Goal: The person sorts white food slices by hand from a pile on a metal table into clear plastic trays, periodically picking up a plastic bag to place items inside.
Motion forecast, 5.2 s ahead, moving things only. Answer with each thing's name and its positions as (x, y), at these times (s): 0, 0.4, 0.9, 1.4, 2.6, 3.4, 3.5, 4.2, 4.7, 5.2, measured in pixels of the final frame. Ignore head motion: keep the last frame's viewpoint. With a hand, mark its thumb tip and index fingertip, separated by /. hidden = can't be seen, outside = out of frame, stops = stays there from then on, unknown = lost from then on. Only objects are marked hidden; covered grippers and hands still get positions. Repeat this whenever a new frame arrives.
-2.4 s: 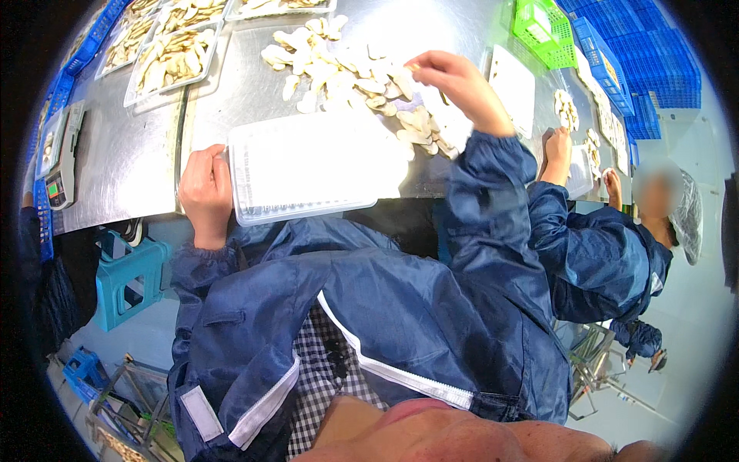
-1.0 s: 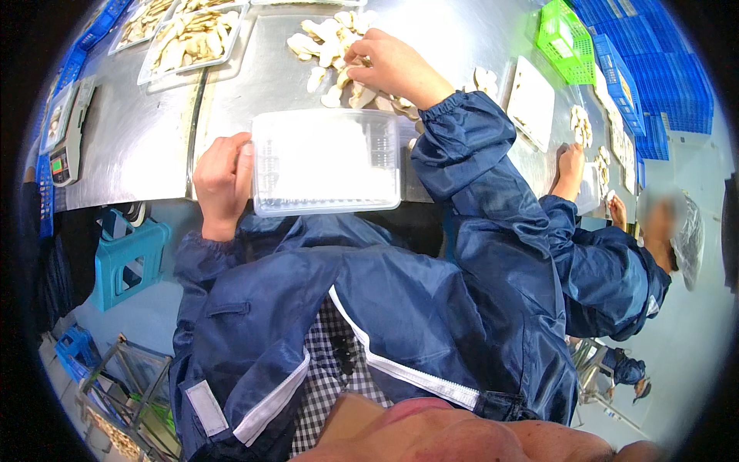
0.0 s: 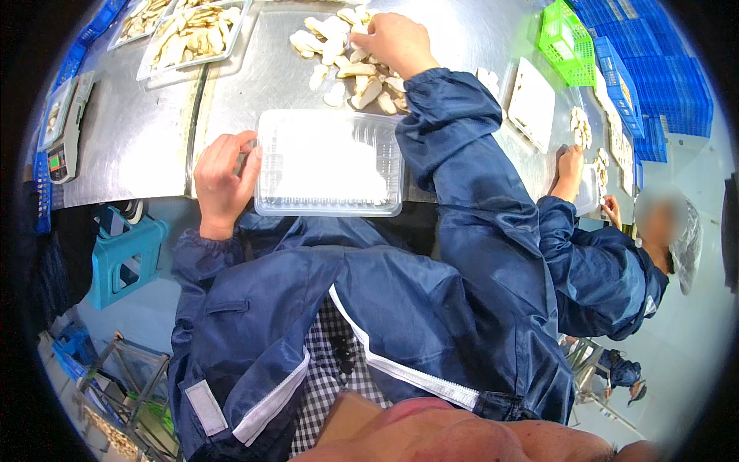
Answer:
right hand: (359, 35)/(375, 30) (374, 32)/(395, 26) (355, 39)/(368, 37) (484, 138)/(480, 132) (332, 32)/(343, 18) (348, 63)/(356, 51) (350, 70)/(357, 57) (354, 83)/(361, 71) (473, 135)/(477, 127) (380, 55)/(383, 48)

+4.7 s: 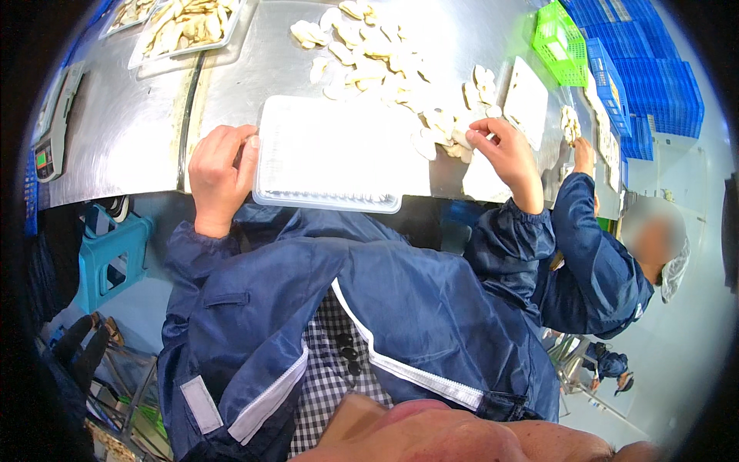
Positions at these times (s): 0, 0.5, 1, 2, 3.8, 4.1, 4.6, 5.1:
right hand: (476, 130)/(479, 122) (386, 46)/(389, 39) (427, 70)/(426, 59) (354, 33)/(358, 20) (457, 97)/(456, 89) (477, 126)/(482, 118) (311, 31)/(319, 20) (351, 56)/(354, 54)

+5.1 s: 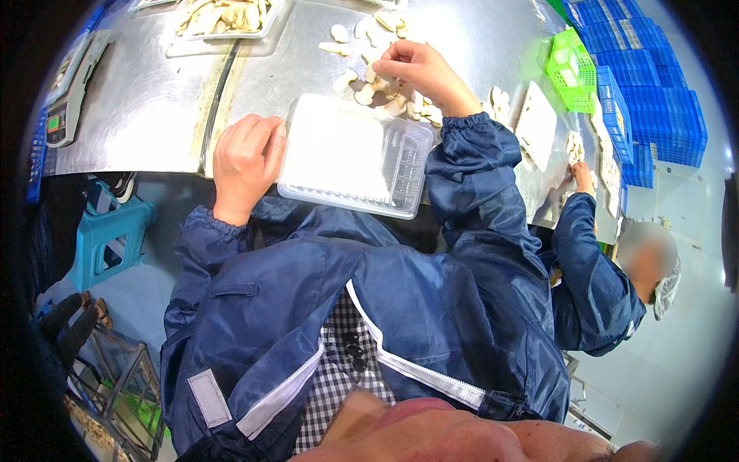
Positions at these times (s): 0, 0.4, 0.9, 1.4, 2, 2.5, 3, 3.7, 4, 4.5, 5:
right hand: (377, 67)/(378, 66) (395, 74)/(392, 67) (365, 80)/(379, 76) (488, 149)/(492, 150) (370, 60)/(375, 49) (400, 68)/(392, 53) (390, 61)/(389, 47) (391, 36)/(393, 34) (370, 42)/(375, 30) (379, 42)/(382, 32) (414, 68)/(406, 44)

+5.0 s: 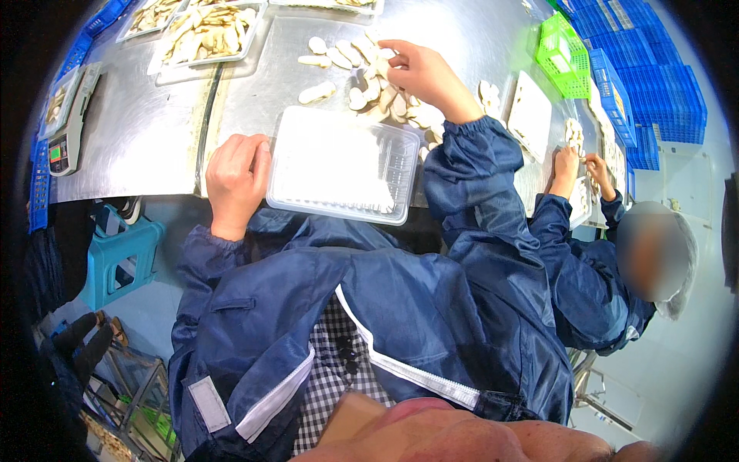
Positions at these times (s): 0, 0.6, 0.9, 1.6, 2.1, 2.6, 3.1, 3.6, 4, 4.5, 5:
left hand: (263, 145)/(265, 141) (273, 154)/(271, 136) (272, 162)/(279, 140) (270, 162)/(278, 148) (271, 163)/(280, 150) (272, 161)/(280, 146) (265, 156)/(264, 131) (255, 155)/(248, 126) (241, 148)/(238, 126) (242, 132)/(243, 118) (241, 136)/(242, 124)
right hand: (391, 71)/(381, 47) (481, 152)/(486, 135) (421, 73)/(422, 60) (408, 46)/(418, 39) (431, 48)/(425, 40) (483, 129)/(476, 121) (486, 162)/(490, 154) (426, 164)/(467, 137) (471, 166)/(497, 154) (485, 163)/(503, 158) (481, 167)/(500, 160)

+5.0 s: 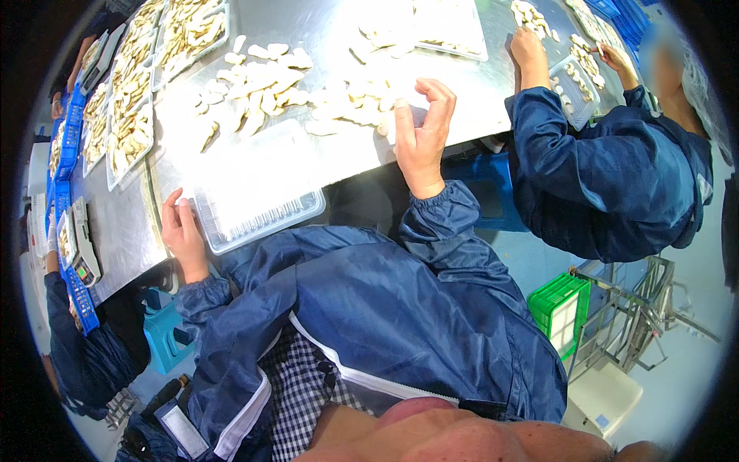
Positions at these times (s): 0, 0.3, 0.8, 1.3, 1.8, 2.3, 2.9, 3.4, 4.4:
clear plastic tray: (256, 187) (256, 187) (256, 187) (248, 188) (241, 191) stops
white oval food slice: hidden hidden hidden (258, 97) (190, 190) stops
long white food slice: (207, 135) (207, 135) (207, 135) (207, 135) (207, 135) (203, 136) (212, 173) stops
left hand: (182, 201)/(181, 190) (185, 199)/(182, 186) (210, 191)/(199, 172) (210, 188)/(197, 163) (208, 192)/(194, 166) (205, 190)/(193, 165) (203, 195)/(192, 172) (166, 153)/(160, 138) (195, 116)/(191, 118)
right hand: (401, 103)/(418, 83) (402, 96)/(419, 77) (295, 69)/(308, 53) (271, 95)/(281, 76) (226, 181)/(225, 172) (213, 132)/(213, 121) (241, 166)/(236, 155) (212, 134)/(215, 123) (225, 135)/(227, 124)

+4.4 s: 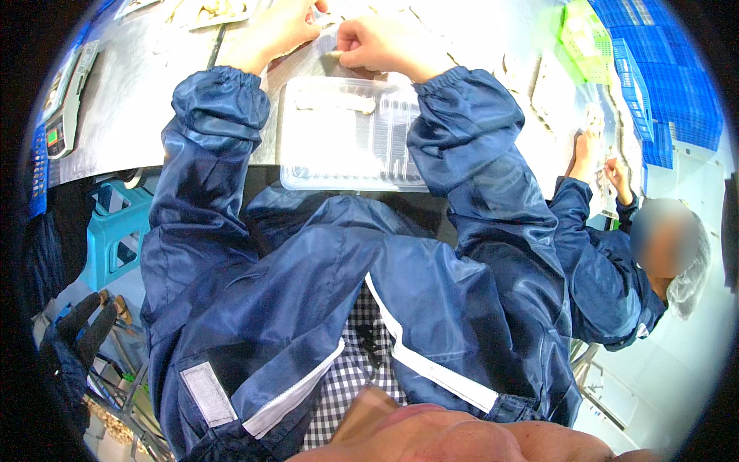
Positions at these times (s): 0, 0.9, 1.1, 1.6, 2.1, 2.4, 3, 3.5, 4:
small white food slice: (339, 54) (403, 104) (401, 105) (401, 105) (401, 105) (401, 105) (401, 105) (401, 105) hidden
narrow white food slice: (323, 20) (310, 114) (316, 114) (305, 114) stops
thin white food slice: hidden hidden (373, 56) (341, 98) (338, 119) stops
left hand: (329, 21)/(316, 19) (309, 123)/(309, 117) (317, 122)/(319, 108) (297, 94)/(305, 78) (346, 24)/(340, 24) (344, 21)/(344, 17) (341, 24)/(342, 19) (374, 75)/(368, 65) (384, 100)/(389, 89)
right hand: (351, 64)/(355, 54) (398, 89)/(405, 81) (382, 58)/(393, 50) (365, 92)/(362, 84) (390, 39)/(400, 38) (389, 32)/(396, 35) (389, 92)/(398, 89) (412, 66)/(429, 66) (422, 128)/(433, 133)

